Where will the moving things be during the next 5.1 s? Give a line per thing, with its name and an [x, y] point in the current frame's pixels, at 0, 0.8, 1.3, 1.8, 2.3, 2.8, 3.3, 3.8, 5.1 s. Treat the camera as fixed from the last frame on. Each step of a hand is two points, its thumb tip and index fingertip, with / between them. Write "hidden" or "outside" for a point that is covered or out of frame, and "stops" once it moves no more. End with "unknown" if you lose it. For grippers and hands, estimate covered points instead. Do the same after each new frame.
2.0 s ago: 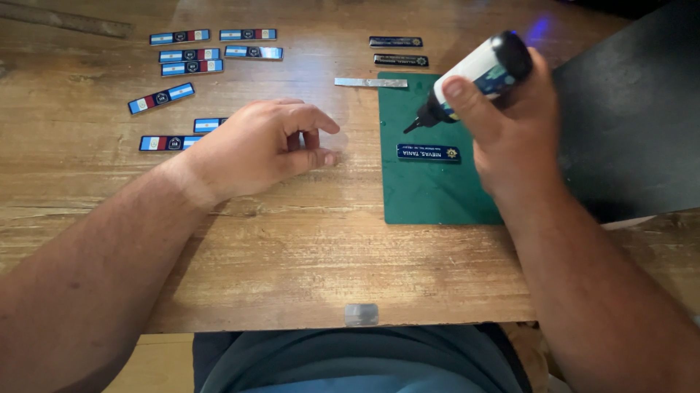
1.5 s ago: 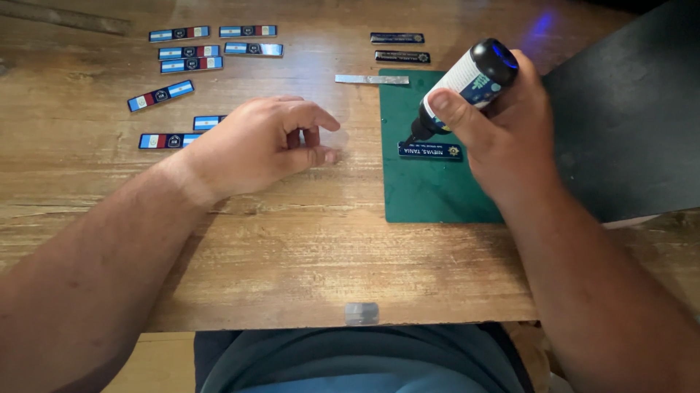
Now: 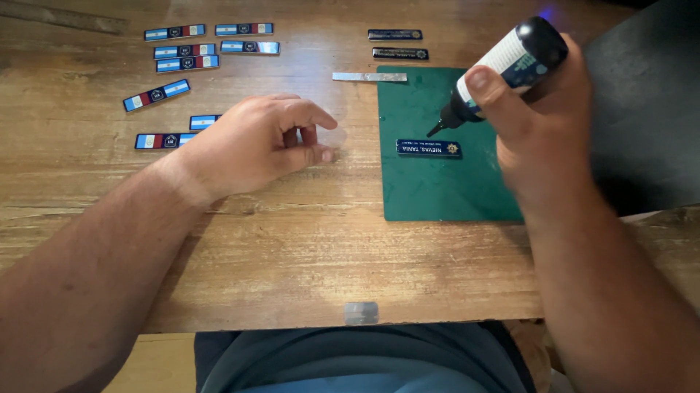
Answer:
black resin bottle with nozzle and label: [506, 72] [517, 82] [511, 84] [538, 69] [518, 78] [514, 80] [520, 77] [518, 78] [582, 39]
right hand: [475, 74]/[507, 59] [477, 84]/[519, 76] [473, 86]/[513, 76] [501, 63]/[546, 64] [480, 78]/[523, 72] [476, 79]/[519, 73] [479, 77]/[525, 73] [479, 78]/[523, 73] [610, 28]/[605, 21]

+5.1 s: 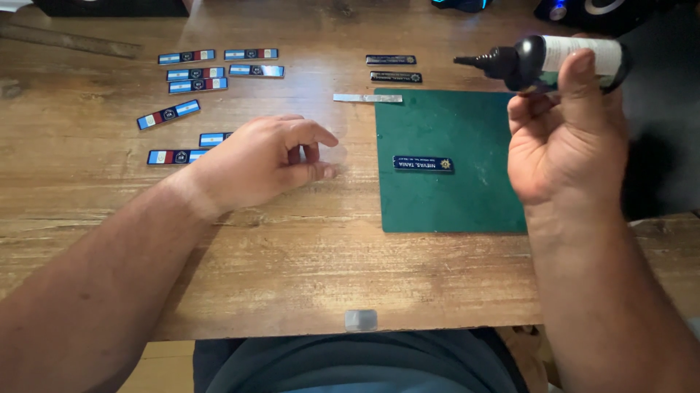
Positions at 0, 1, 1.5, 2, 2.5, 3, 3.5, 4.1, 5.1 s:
black resin bottle with nozzle and label: [560, 63] [469, 86] [310, 90] [289, 90] [291, 95] [293, 101] [279, 106] stops
thin silver metal strip: [367, 98] [367, 98] [367, 98] [367, 98] [351, 101] [395, 108] [461, 117] [428, 157] [428, 156]
left hand: [331, 171]/[334, 148] [364, 161]/[370, 126] [333, 114]/[312, 89] [320, 109]/[305, 99] [322, 113]/[299, 90] [321, 114]/[302, 97] [302, 85]/[266, 38] [323, 163]/[311, 134] [351, 200]/[342, 184]
right hand: [583, 54]/[581, 48] [501, 82]/[502, 77] [390, 81]/[391, 69] [406, 101]/[391, 90] [366, 104]/[359, 91] [384, 79]/[365, 65] [462, 110]/[471, 93] [450, 154]/[434, 148] [449, 165]/[435, 155]

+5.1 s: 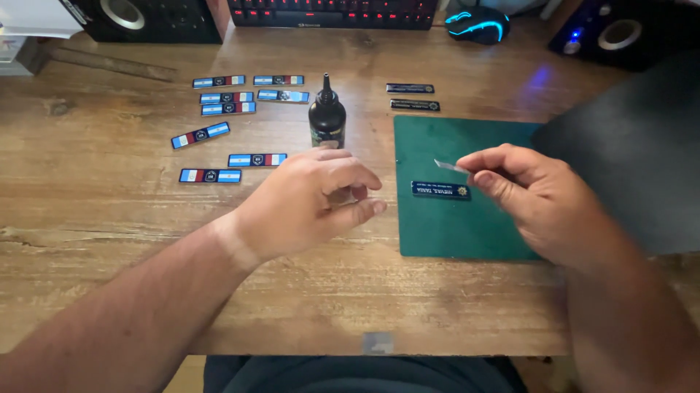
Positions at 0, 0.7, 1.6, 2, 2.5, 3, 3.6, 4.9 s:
thin silver metal strip: [457, 168] [435, 198] [442, 174] [452, 170] [436, 173] [434, 175] [433, 173] [434, 167]
left hand: [383, 207]/[374, 192] [412, 215]/[408, 174] [410, 200]/[404, 164] [367, 210]/[361, 202] [364, 213]/[355, 201] stops
right hand: [476, 178]/[461, 168] [435, 205]/[488, 131] [460, 183]/[450, 165] [471, 176]/[465, 169] [455, 176]/[444, 167] [453, 175]/[442, 167] [452, 174]/[441, 166] [455, 172]/[442, 160]

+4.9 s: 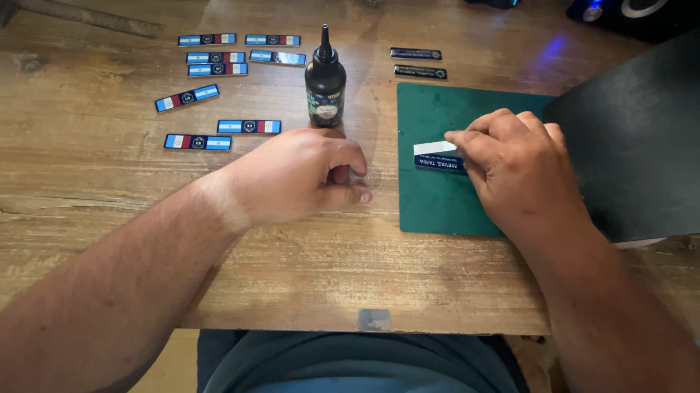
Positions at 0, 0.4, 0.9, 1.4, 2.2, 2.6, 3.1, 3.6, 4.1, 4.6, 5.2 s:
thin silver metal strip: [441, 146] [441, 148] [443, 143] [444, 144] [492, 150] [518, 157] [509, 158] [504, 161] stops
right hand: [463, 151]/[449, 138] [462, 153]/[448, 140] [461, 148]/[451, 135] [461, 148]/[450, 137] [516, 159]/[509, 143] [542, 163]/[533, 152] [537, 160]/[524, 153] [537, 170]/[518, 161] [534, 168]/[514, 160] [527, 167]/[512, 159] [532, 171]/[514, 162]

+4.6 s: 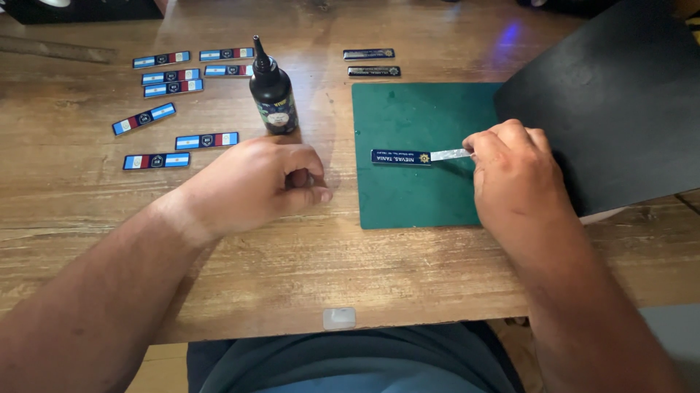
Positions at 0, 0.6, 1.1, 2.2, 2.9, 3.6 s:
thin silver metal strip: [456, 154] [457, 155] [456, 159] [457, 153] [447, 145] [438, 142]
left hand: [326, 198]/[317, 184] [327, 199]/[317, 186] [327, 199]/[317, 185] [326, 199]/[316, 186] [328, 196]/[318, 182] [324, 193]/[325, 173]
right hand: [482, 157]/[468, 149] [487, 160]/[469, 153] [484, 163]/[469, 156] [488, 159]/[470, 153] [478, 152]/[461, 147] [461, 150]/[455, 138]

